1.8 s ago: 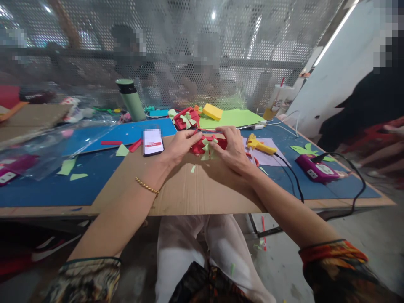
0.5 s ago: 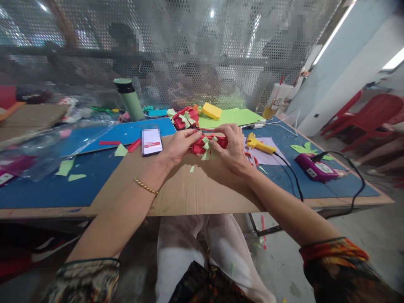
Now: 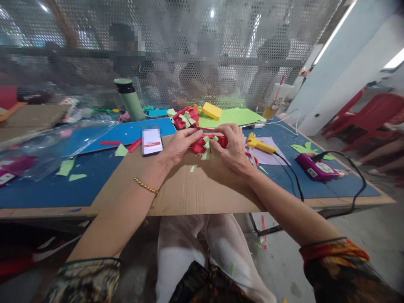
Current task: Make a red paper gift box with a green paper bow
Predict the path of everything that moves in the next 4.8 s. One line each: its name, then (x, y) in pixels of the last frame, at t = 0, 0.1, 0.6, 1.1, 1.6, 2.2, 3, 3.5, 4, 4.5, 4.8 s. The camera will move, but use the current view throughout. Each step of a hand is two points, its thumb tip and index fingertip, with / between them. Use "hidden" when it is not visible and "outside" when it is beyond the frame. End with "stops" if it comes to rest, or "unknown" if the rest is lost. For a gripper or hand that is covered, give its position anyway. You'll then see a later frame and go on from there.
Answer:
left hand: (208, 130)/(203, 136) (208, 130)/(203, 136) (208, 128)/(203, 136) (214, 139)/(207, 133) (210, 137)/(206, 134) (213, 139)/(207, 136) (208, 131)/(204, 130) (194, 120)/(202, 129) stops
right hand: (210, 140)/(212, 132) (210, 140)/(212, 130) (209, 139)/(212, 130) (210, 140)/(212, 132) (207, 140)/(211, 132) (207, 142)/(211, 129) (221, 125)/(218, 130) (221, 126)/(216, 128) (217, 137)/(204, 129) (211, 139)/(204, 129) (210, 140)/(204, 132)

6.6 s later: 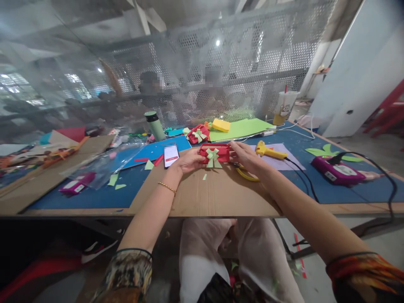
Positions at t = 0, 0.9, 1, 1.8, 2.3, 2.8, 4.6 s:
red paper gift box with green bow: (215, 154) (187, 132) (182, 128) (169, 139) (169, 142) (168, 141) (175, 146)
green paper basket with orange bow: hidden hidden hidden (208, 127) (204, 127) (201, 119) (162, 114)
left hand: (208, 161)/(211, 151) (184, 137)/(181, 130) (179, 135)/(177, 126) (163, 146)/(164, 138) (164, 146)/(164, 138) (162, 145)/(162, 138) (169, 147)/(169, 142)
right hand: (227, 141)/(226, 148) (229, 142)/(228, 142) (226, 141)/(225, 141) (206, 116)/(209, 114) (204, 124)/(207, 124) (206, 120)/(211, 117) (188, 124)/(190, 122)

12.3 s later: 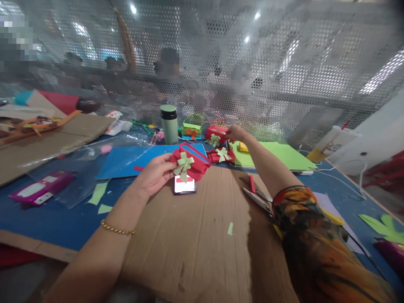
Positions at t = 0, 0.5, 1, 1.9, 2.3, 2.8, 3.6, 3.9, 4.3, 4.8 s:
red paper gift box with green bow: (190, 162) (190, 163) (191, 164) (188, 159) (187, 157) (187, 159) (192, 161) (194, 163) (220, 153) (242, 144)
red paper gift box with green bow: (222, 155) (222, 155) (222, 155) (222, 154) (218, 144) (214, 142) stops

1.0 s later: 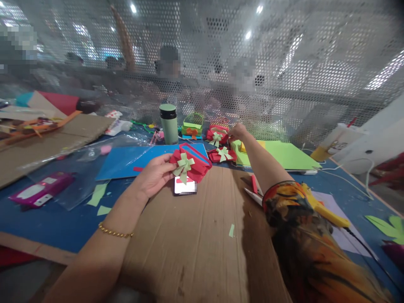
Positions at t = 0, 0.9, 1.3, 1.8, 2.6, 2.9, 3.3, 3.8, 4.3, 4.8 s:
red paper gift box with green bow: (191, 164) (188, 159) (186, 157) (187, 159) (191, 162) (193, 163) (220, 153) (243, 144) (234, 152) (227, 151)
red paper gift box with green bow: (222, 155) (222, 154) (219, 143) (215, 142) stops

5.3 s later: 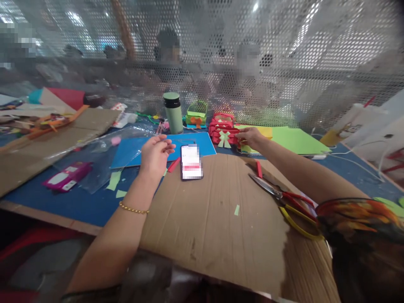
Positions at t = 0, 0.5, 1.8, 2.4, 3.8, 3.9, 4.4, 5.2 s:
left hand: (167, 143)/(163, 136) (171, 145)/(169, 137) (175, 145)/(172, 140) (176, 146)/(174, 141) (176, 146)/(174, 141) (176, 146)/(174, 141) (173, 145)/(172, 138) (236, 142)/(233, 145)
right hand: (230, 136)/(236, 134) (229, 135)/(234, 133) (235, 125)/(236, 125) (225, 120)/(226, 119) unknown

